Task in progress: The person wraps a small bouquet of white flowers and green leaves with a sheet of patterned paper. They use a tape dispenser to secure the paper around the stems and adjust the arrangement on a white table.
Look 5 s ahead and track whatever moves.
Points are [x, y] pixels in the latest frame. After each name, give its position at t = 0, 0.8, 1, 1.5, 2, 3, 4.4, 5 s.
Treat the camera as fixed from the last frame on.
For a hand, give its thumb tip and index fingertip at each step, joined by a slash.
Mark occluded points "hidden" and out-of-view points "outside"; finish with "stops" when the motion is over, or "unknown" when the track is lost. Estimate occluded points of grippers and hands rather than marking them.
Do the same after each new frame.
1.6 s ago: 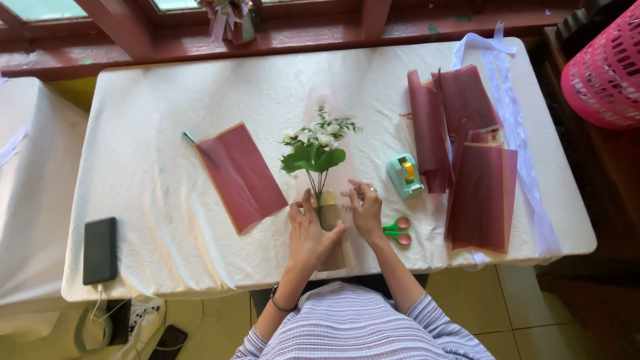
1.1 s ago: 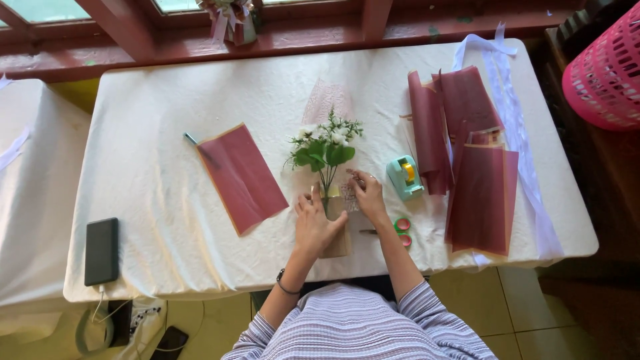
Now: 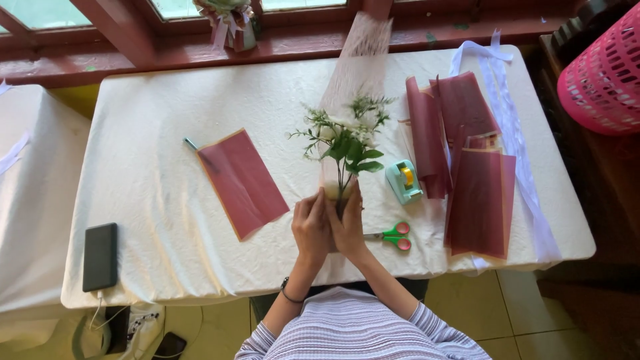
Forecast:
white flower bouquet with cardboard base: [342, 168] [353, 161] [363, 171] [345, 177] [352, 167] [350, 163] [359, 176] [314, 188]
pale pink patterned paper: [355, 90] [368, 53] [390, 54] [281, 48] [312, 44] [312, 79] [295, 159] [286, 140]
left hand: [326, 204]/[322, 189] [320, 218]/[321, 196] [312, 221]/[324, 204] [384, 152]/[358, 98] [375, 119]/[353, 78] [255, 11]/[279, 21] [311, 191]/[280, 180] [309, 204]/[283, 203]
right hand: [328, 201]/[355, 176] [323, 196]/[349, 169] [327, 194]/[357, 171] [330, 182]/[354, 169] [330, 185]/[364, 168] [328, 191]/[348, 174] [352, 198]/[360, 173] [301, 217]/[339, 177]

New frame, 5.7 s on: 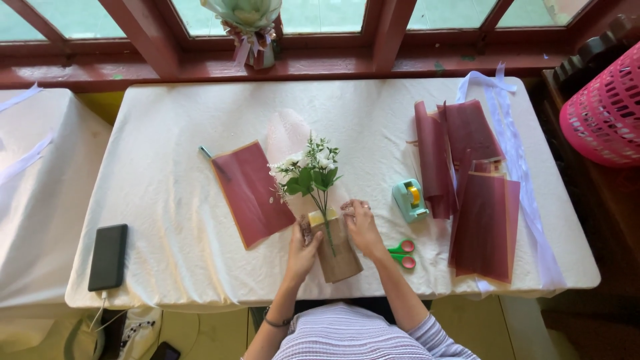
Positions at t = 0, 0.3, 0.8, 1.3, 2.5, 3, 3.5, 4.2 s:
white flower bouquet with cardboard base: [321, 202] [328, 194] [338, 200] [370, 178] [357, 169] [362, 177] [397, 163] [403, 146]
pale pink patterned paper: [297, 155] [314, 137] [329, 141] [361, 83] [284, 95] [291, 119] [359, 74] [368, 58]
left hand: [323, 231]/[304, 213] [321, 232]/[312, 207] [333, 230]/[323, 216] [333, 232]/[339, 217] [274, 212]/[286, 180] [291, 100]/[298, 78] [349, 30]/outside [265, 23]/outside
right hand: [346, 216]/[343, 208] [346, 222]/[350, 197] [355, 223]/[352, 215] [327, 224]/[357, 200] [345, 202]/[374, 181] [362, 213]/[389, 189] [381, 196]/[408, 176] [382, 181]/[412, 171]

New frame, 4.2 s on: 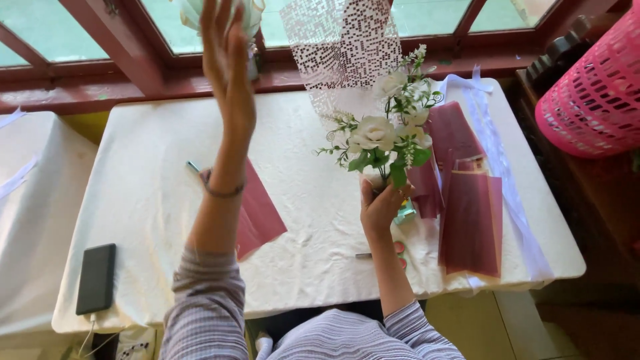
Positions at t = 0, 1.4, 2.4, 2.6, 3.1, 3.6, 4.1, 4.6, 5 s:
white flower bouquet with cardboard base: [385, 148] [345, 176] [334, 175] [333, 174] [335, 185] [338, 179] [353, 176] [359, 171] [357, 180]
pale pink patterned paper: [345, 65] [292, 109] [283, 109] [297, 106] [288, 110] [304, 101] [316, 101] [308, 98] [288, 126]
left hand: [239, 35]/outside [330, 197]/[338, 184] [321, 192]/[313, 180] [325, 188]/[317, 176] [325, 187]/[317, 180] [302, 206]/[307, 198] [314, 216]/[315, 203] [237, 164]/[260, 125] [256, 111]/[253, 83]
right hand: [366, 183]/[395, 171] [312, 205]/[345, 180] [313, 211]/[338, 195] [313, 211]/[351, 197] [305, 219]/[329, 199] [304, 209]/[322, 193] [304, 218]/[333, 192] [325, 206]/[347, 192] [360, 224]/[394, 194]

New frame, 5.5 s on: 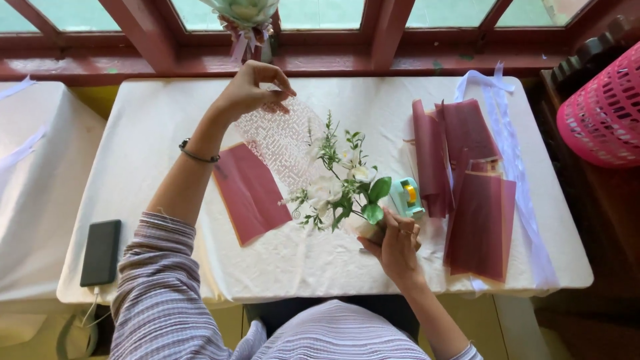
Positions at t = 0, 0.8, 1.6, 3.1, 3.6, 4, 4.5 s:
white flower bouquet with cardboard base: [350, 198] [314, 181] [321, 176] [330, 184] [327, 185] [325, 190] [313, 212]
pale pink patterned paper: [285, 145] [266, 131] [279, 129] [349, 142] [350, 143] [358, 147] [350, 197]
flat maroon sheet with gold edges: [250, 194] [250, 194] [250, 194] [250, 194] [250, 194] [250, 194] [238, 188]
left hand: [290, 96]/[291, 94] [333, 219]/[310, 199] [341, 227]/[314, 204] [343, 213]/[306, 193] [331, 211]/[304, 192] [323, 217]/[302, 194] [299, 242]/[288, 211]
right hand: [360, 240]/[386, 209] [335, 216]/[345, 189] [320, 219]/[349, 190] [333, 240]/[339, 224] [340, 234]/[348, 215] [360, 195]/[351, 178] [346, 161]/[344, 155]

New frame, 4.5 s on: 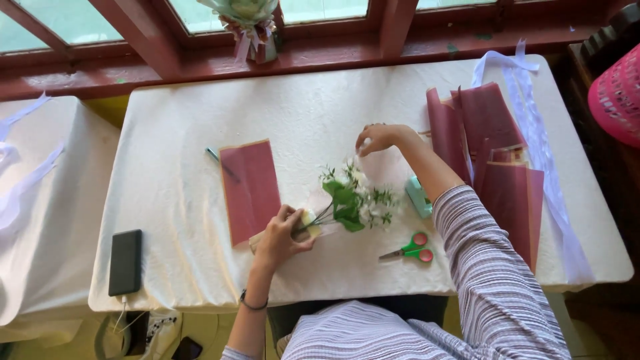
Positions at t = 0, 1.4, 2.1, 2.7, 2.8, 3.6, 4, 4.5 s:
white flower bouquet with cardboard base: [328, 212] [290, 202] [315, 183] stops
pale pink patterned paper: [365, 195] [336, 159] [343, 144] stops
left hand: [315, 243]/[303, 211] [283, 231]/[261, 208] [311, 210]/[289, 193] stops
right hand: [359, 157]/[357, 150] [430, 199]/[431, 204] [431, 215]/[429, 219] [425, 219]/[427, 222] [427, 224]/[426, 223] [309, 205]/[313, 210] [308, 203]/[310, 207] [302, 202]/[312, 207]

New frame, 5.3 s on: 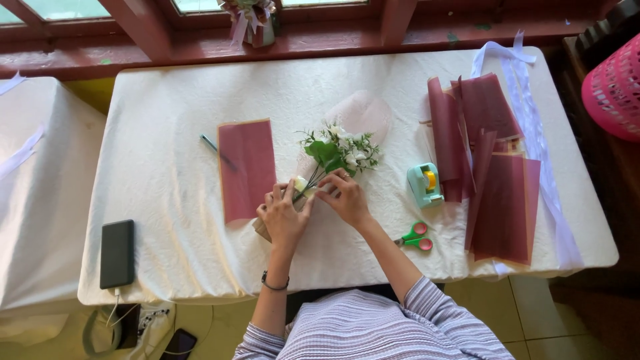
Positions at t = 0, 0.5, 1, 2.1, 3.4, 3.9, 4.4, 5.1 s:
white flower bouquet with cardboard base: [318, 173] [326, 167] [319, 181] [322, 162] [321, 159] [320, 179] stops
pale pink patterned paper: [350, 130] [356, 132] [361, 133] [360, 133] [359, 131] [359, 132] [365, 129] [369, 127]
right hand: [316, 193]/[319, 187] [309, 195]/[302, 185] [308, 183]/[310, 182] [301, 188]/[311, 191] [294, 183]/[302, 183] [307, 193]/[301, 178] [302, 157]/[290, 145] [349, 147]/[333, 141]

